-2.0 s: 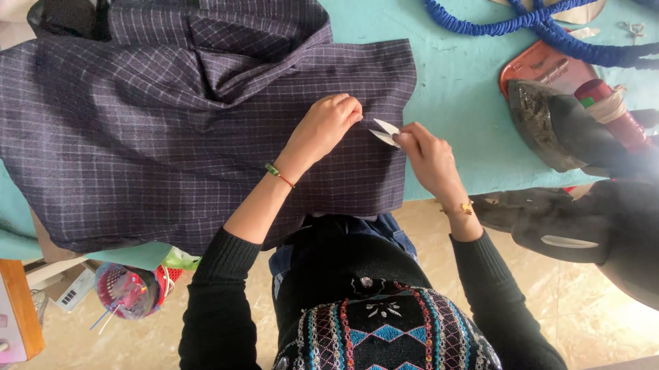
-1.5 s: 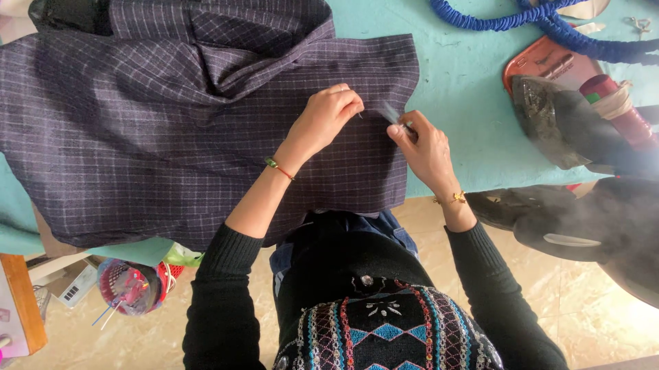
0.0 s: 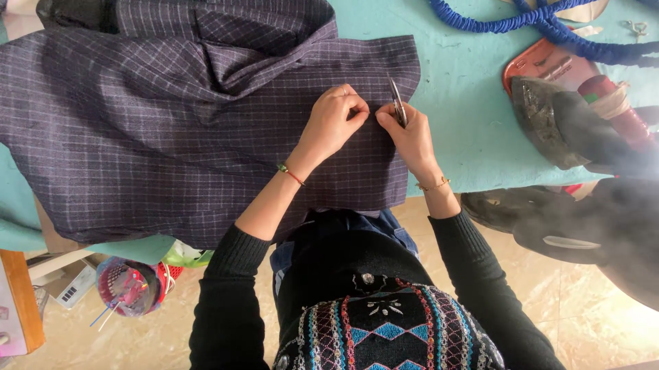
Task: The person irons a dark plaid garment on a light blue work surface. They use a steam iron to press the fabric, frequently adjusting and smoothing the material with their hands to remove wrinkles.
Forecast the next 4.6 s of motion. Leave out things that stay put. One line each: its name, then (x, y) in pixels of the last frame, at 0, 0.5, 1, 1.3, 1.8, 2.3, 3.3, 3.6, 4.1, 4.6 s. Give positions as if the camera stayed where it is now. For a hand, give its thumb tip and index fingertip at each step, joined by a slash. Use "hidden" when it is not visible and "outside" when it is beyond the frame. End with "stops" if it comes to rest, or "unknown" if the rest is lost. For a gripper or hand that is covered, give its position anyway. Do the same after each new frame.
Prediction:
metal thread snips: (398, 106) (396, 106) (391, 109) (391, 110) (385, 111) (389, 110) (378, 109) (385, 109) (409, 105) (387, 128)
right hand: (378, 113)/(378, 115) (375, 117)/(375, 118) (370, 121)/(372, 115) (370, 124)/(372, 115) (366, 122)/(368, 115) (371, 119)/(372, 113) (373, 114)/(376, 113) (379, 113)/(381, 113) (401, 110)/(408, 106) (379, 136)/(401, 141)

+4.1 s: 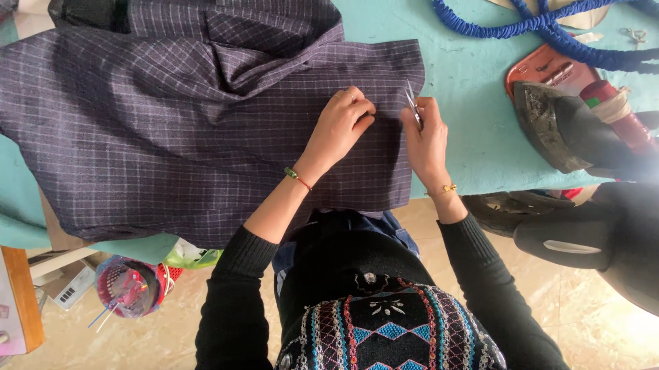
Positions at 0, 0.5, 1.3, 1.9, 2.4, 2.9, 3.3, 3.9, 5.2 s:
dark plaid jacket: (220, 121) (220, 121) (220, 121) (220, 121) (220, 121) (230, 124) (253, 111) (275, 107) (288, 105)
metal thread snips: (414, 107) (392, 129) (391, 127) (454, 123) stops
left hand: (373, 120)/(369, 116) (375, 115)/(366, 117) (375, 112)/(365, 113) (406, 207)/(406, 172) (93, 116)/(68, 95) (46, 152)/(63, 163) (23, 127)/(24, 160) (94, 35)/(94, 55) (145, 32)/(128, 31)
right hand: (405, 112)/(412, 108) (383, 137)/(404, 142) (382, 135)/(400, 137) (422, 122)/(429, 108) (301, 160)/(294, 125) (405, 133)/(410, 152) (529, 2)/(516, 10) (430, 104)/(429, 105) (387, 59)/(373, 50)

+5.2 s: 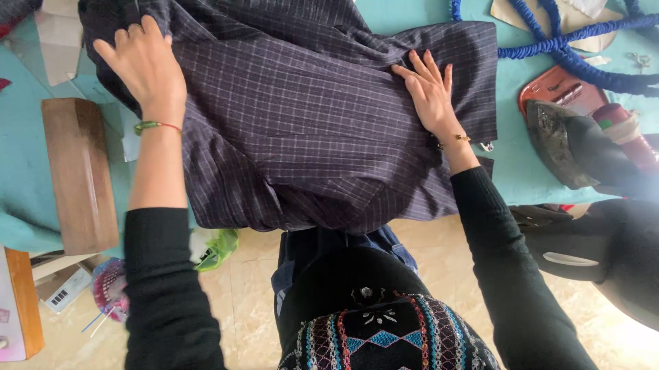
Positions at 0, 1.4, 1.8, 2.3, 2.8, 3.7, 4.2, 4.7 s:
dark plaid jacket: (304, 115) (317, 133) (319, 131) (299, 132) (302, 123) (303, 125) (301, 126) (311, 130)
steam iron with red handle and blue hose: (592, 149) (598, 149) (596, 140) (385, 142) (348, 142) (293, 150) (403, 143) (282, 128)
left hand: (170, 39)/(154, 38) (364, 227)/(353, 191) (343, 201)/(348, 200) (341, 210)/(351, 209) (186, 136)/(140, 143) (164, 131)/(142, 141) (158, 132)/(143, 139) (162, 131)/(143, 134)
right hand: (409, 76)/(393, 66) (607, 132)/(626, 121) (609, 121)/(607, 114) (356, 163)/(363, 123) (311, 159)/(327, 121) (251, 175)/(267, 134) (380, 153)/(396, 127) (235, 141)/(244, 100)

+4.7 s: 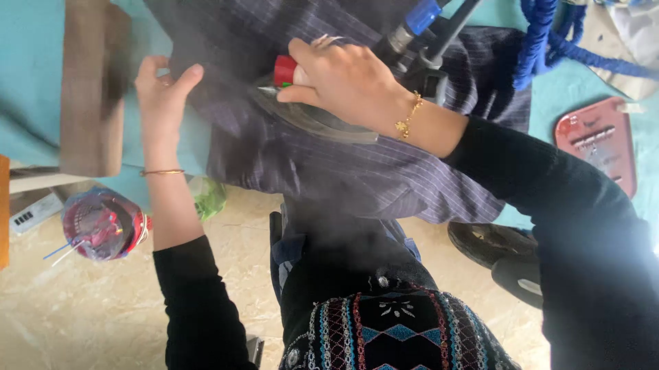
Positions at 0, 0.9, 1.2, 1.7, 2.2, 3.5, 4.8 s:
dark plaid jacket: (345, 108) (339, 108) (339, 107) (348, 107) (348, 109) (329, 97) (287, 117)
steam iron with red handle and blue hose: (335, 98) (322, 104) (394, 136) (564, 213) (621, 197) (597, 193) (597, 193)
left hand: (198, 69)/(175, 67) (191, 64)/(177, 63) (191, 63)/(180, 61) (192, 63)/(180, 58) (190, 59)/(183, 56) (154, 92)/(135, 76) (71, 104)/(68, 111)
right hand: (283, 99)/(304, 57) (269, 101)/(297, 74) (353, 136)/(375, 109) (585, 187)/(557, 194) outside/(623, 173) (527, 226)/(541, 225) (517, 228)/(510, 236)

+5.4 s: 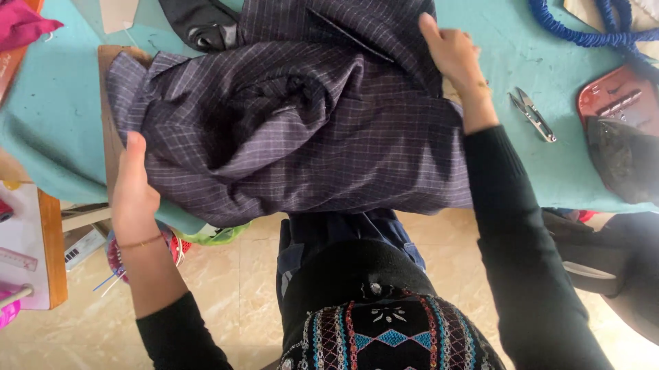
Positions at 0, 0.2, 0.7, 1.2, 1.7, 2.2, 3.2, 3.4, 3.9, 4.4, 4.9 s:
dark plaid jacket: (304, 118) (297, 106) (363, 96) (378, 100) (371, 98) (372, 99) (382, 105) (387, 103) (385, 101) (384, 107) (386, 107)
left hand: (145, 156)/(139, 134) (113, 96)/(121, 86) outside (265, 23)/(269, 21) (330, 56)/(320, 60) (352, 57)/(341, 30) (438, 142)/(431, 100) (434, 143)/(418, 100) (374, 113)/(358, 78) (394, 131)/(383, 91) (397, 126)/(375, 91)
right hand: (426, 20)/(440, 51) outside/(465, 8) (557, 78)/(559, 75) (516, 118)/(540, 99) (423, 141)/(422, 120) (450, 146)/(451, 124) (522, 128)/(525, 134) (516, 108)/(561, 77) (395, 64)/(380, 55) (482, 116)/(484, 92) (364, 62)/(373, 27)

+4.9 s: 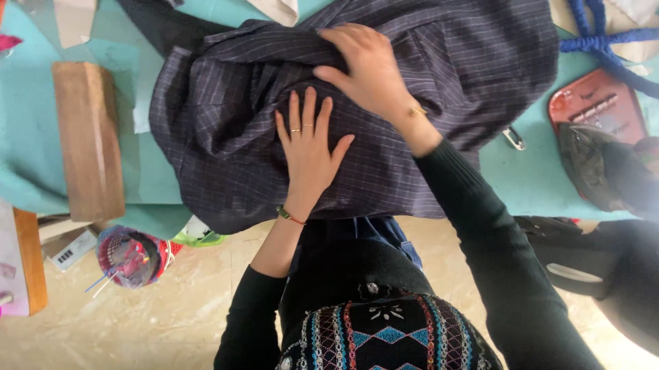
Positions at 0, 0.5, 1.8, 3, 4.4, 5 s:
dark plaid jacket: (340, 115) (335, 107) (358, 111) (331, 114) (318, 104) (316, 106)
steam iron with red handle and blue hose: (614, 170) (614, 170) (614, 170) (472, 191) (349, 132) (355, 157)
left hand: (353, 133)/(329, 99) (350, 137)/(324, 100) (347, 138)/(328, 103) (273, 108)/(264, 98) (273, 66)/(260, 79) (162, 66)/(167, 64)
right hand: (312, 70)/(322, 33) (277, 17)/outside (450, 190)/(459, 148) (459, 172)/(470, 136) (310, 118)/(345, 112) (312, 152)/(349, 143)

